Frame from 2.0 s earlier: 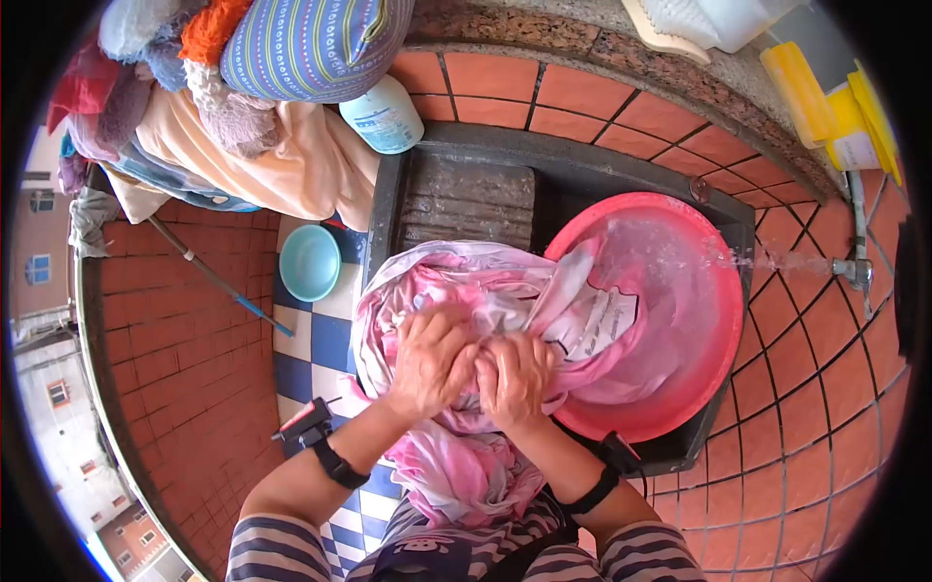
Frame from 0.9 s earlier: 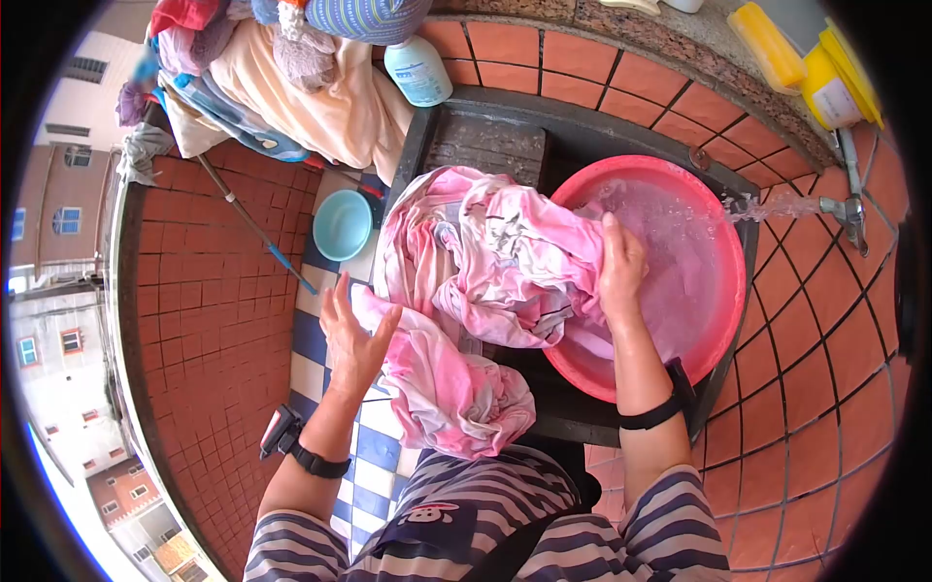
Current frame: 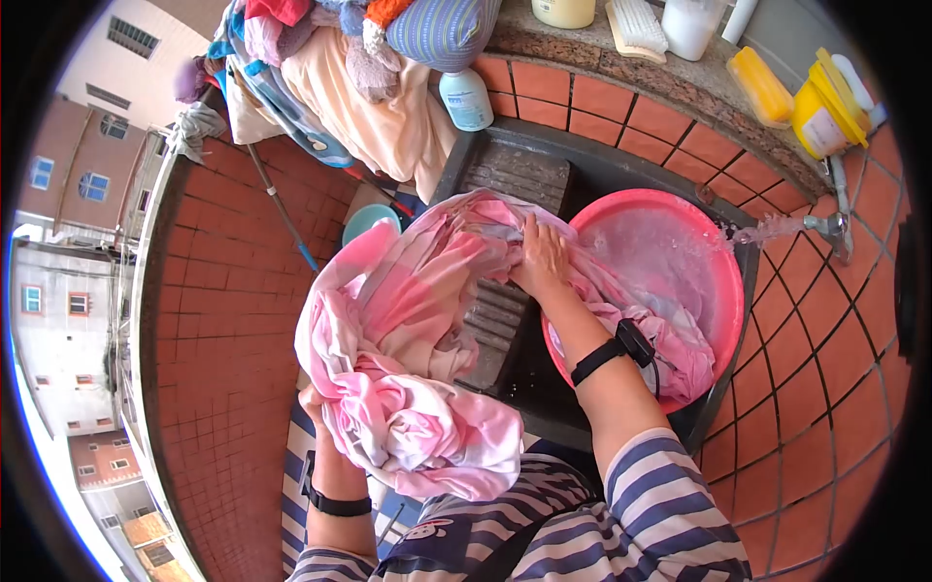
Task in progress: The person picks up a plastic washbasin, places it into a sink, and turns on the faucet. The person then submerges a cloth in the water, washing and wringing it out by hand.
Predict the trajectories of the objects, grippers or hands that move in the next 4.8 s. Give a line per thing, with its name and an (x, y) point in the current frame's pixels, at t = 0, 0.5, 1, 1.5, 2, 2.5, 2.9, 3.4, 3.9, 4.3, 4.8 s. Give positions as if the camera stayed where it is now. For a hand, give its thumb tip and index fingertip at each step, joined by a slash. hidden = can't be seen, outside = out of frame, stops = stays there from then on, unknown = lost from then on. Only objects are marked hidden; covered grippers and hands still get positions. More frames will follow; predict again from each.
pink and white checked sheet: (437, 313) (759, 326) (672, 296) (652, 293) (652, 280) (550, 244) (531, 257) (544, 243) (548, 242) (555, 254) (560, 245)
left hand: (317, 389)/(345, 339) (575, 300)/(588, 236) (631, 357)/(634, 269) (628, 322)/(614, 298) (620, 310)/(605, 284) (467, 174)/(530, 185) (455, 192)/(452, 178) (502, 196)/(499, 199) (508, 183)/(505, 180) (489, 243)/(494, 234) (508, 224)/(512, 212)

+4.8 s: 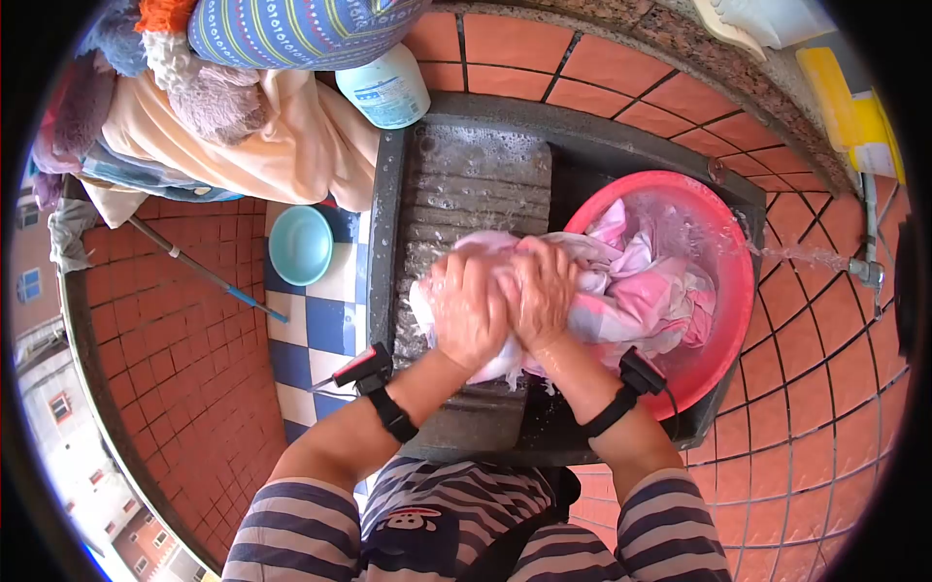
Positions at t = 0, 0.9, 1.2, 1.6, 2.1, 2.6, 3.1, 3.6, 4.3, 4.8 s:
pink and white checked sheet: (575, 298) (588, 313) (606, 344) (604, 533) (530, 355) (523, 360) (539, 352) (572, 343) (558, 356) (563, 366)
left hand: (497, 280)/(497, 257) (537, 255)/(490, 191) (508, 319)/(480, 283) outside/(435, 564) (475, 397)/(461, 351) (468, 392)/(458, 378) (473, 384)/(469, 361) (480, 412)/(476, 390) (471, 352)/(463, 345) (452, 405)/(452, 403)
right hand: (500, 274)/(517, 261) (587, 277)/(631, 229) (664, 382)/(666, 376) (565, 566)/(577, 532) (548, 219)/(570, 169) (473, 391)/(496, 362) (478, 385)/(496, 369) (485, 410)/(506, 387) (584, 318)/(610, 246) (619, 283)/(620, 267)

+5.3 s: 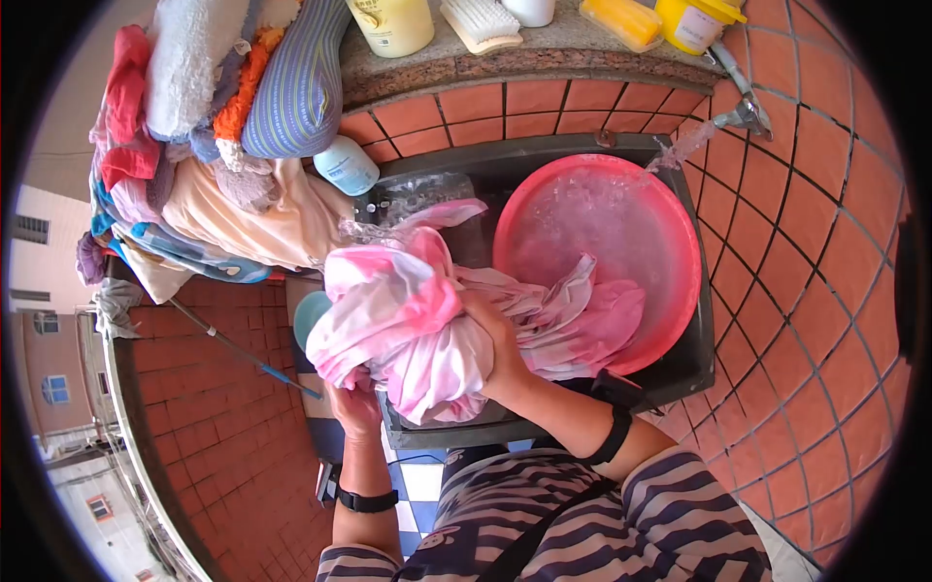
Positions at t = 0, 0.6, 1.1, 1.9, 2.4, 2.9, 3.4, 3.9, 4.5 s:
pink and white checked sheet: (444, 317) (456, 288) (453, 282) (482, 290) (419, 343) (432, 306) (434, 326) (423, 309) (452, 304)
left hand: (341, 371)/(352, 351) (435, 223)/(426, 215) (430, 228)/(421, 223) (397, 231)/(407, 237) (294, 387)/(314, 349) (415, 343)/(407, 318) (422, 344)/(413, 316) (415, 299)/(389, 272) (414, 333)/(417, 312)
right hand: (437, 356)/(444, 303) (428, 202)/(451, 190) (438, 223)/(451, 205) (550, 324)/(562, 249) (548, 247)/(541, 252) (473, 303)/(471, 271) (426, 344)/(450, 298) (416, 305)/(431, 284) (436, 359)/(448, 329)

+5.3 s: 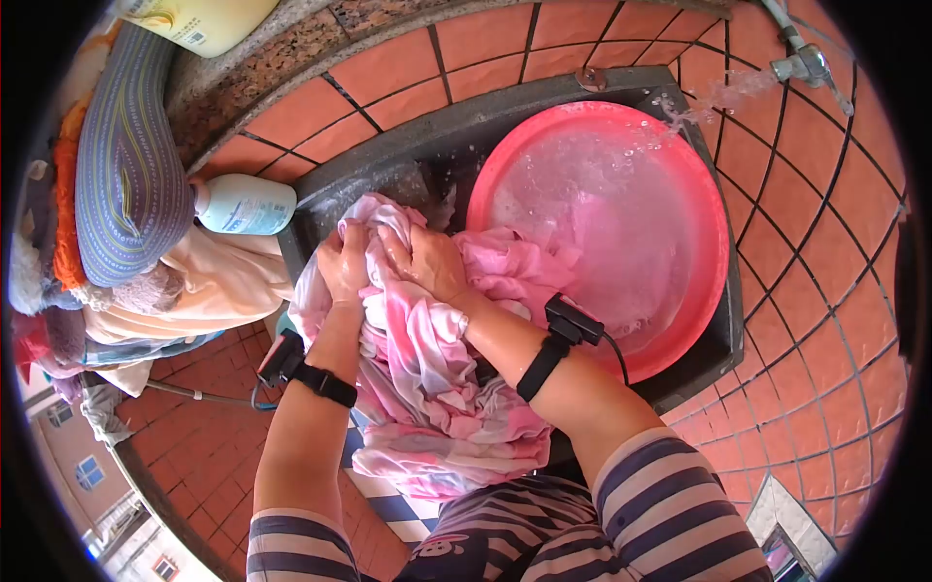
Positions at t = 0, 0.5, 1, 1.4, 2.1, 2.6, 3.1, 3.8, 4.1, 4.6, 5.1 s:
pink and white checked sheet: (437, 342) (449, 355) (440, 390) (418, 390) (432, 375) (547, 331) (600, 294) (585, 261) (600, 272) (626, 288) (589, 243)
left hand: (350, 221)/(361, 237) (350, 283)/(368, 287) (406, 446)/(351, 431) (401, 428)/(365, 408) (449, 445)/(353, 443) (638, 411)/(606, 349) (548, 296)/(486, 261) (566, 254)/(555, 243) (560, 239)/(541, 234) (610, 382)/(564, 357) (599, 308)/(575, 284)
right hand: (382, 240)/(400, 233) (534, 220)/(533, 222) (415, 418)/(415, 371) (414, 368)/(429, 331) (477, 263)/(479, 256) (726, 259)/(719, 245) (630, 321)/(656, 262) (604, 224)/(615, 196) (606, 203)/(617, 174) (650, 370)/(663, 364) (605, 281)/(616, 252)

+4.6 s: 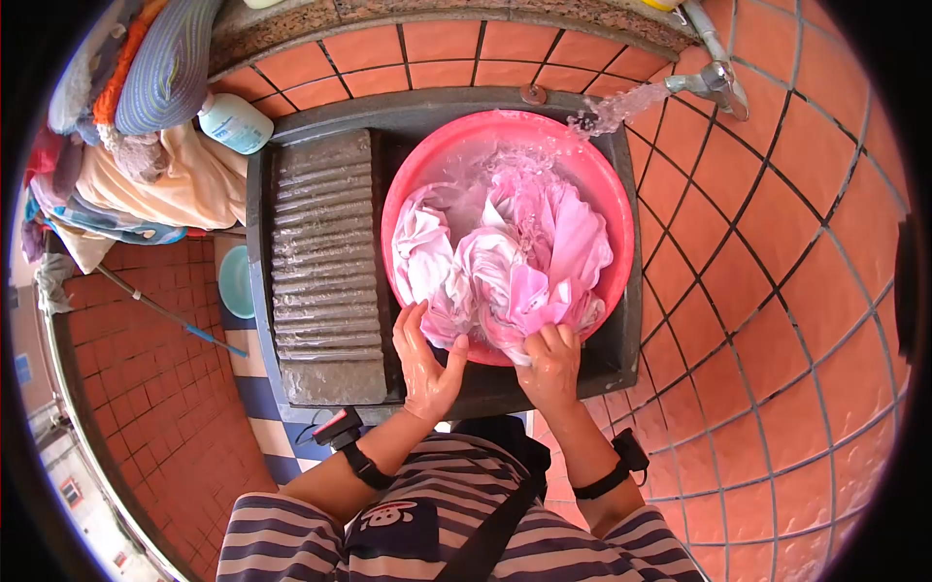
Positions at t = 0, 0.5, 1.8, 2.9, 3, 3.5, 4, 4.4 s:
pink and white checked sheet: (502, 259) (497, 231) (552, 285) (506, 297) (510, 310) (274, 484) (551, 342) (485, 373)
left hand: (469, 336)/(430, 300) (492, 290)/(476, 264) (388, 214)/(398, 238) (302, 275)/(303, 266) (271, 282)/(278, 269) unknown
right hand: (518, 347)/(530, 342) (501, 266)/(519, 244) (699, 246)/(687, 233) (792, 243)/(779, 263) (795, 243)/(782, 264) unknown

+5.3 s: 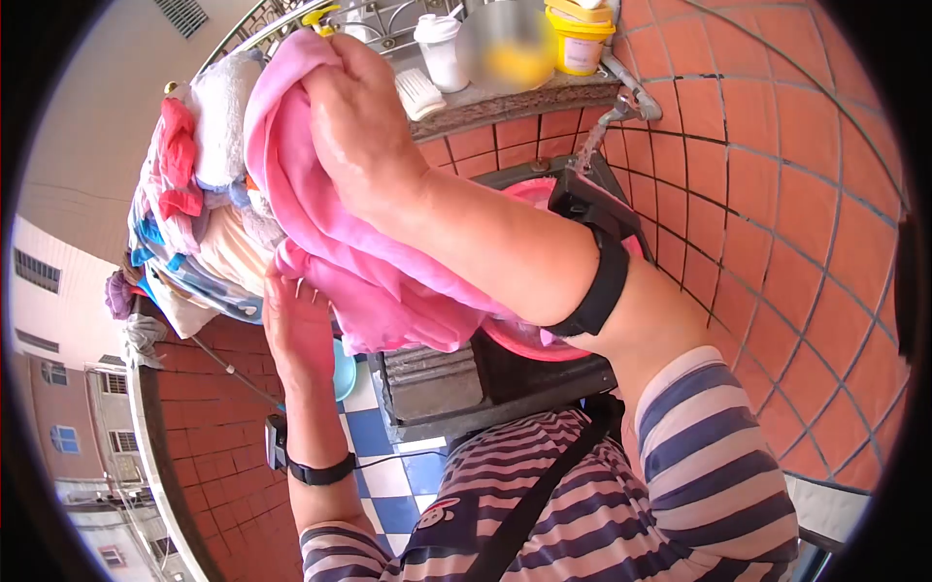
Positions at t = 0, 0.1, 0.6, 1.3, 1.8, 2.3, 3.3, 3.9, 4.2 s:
pink and white checked sheet: (371, 262) (396, 277) (431, 290) (478, 281) (490, 285) (394, 326) (431, 317) (431, 308) (438, 311)
left hand: (273, 280)/(284, 246) (316, 287)/(316, 264) (369, 291)/(346, 284) (414, 292)/(395, 264) (410, 315)/(399, 300) (254, 428)/(256, 387) (387, 249)/(375, 250) (398, 258)/(388, 251) (402, 313)/(398, 304)
right hand: (327, 71)/(311, 79) (290, 208)/(284, 207) (381, 249)/(391, 234) (413, 269)/(426, 278) (500, 314)/(504, 313) (461, 197)/(421, 210) (402, 245)/(418, 233) (413, 260)/(425, 247) (410, 319)/(414, 302)

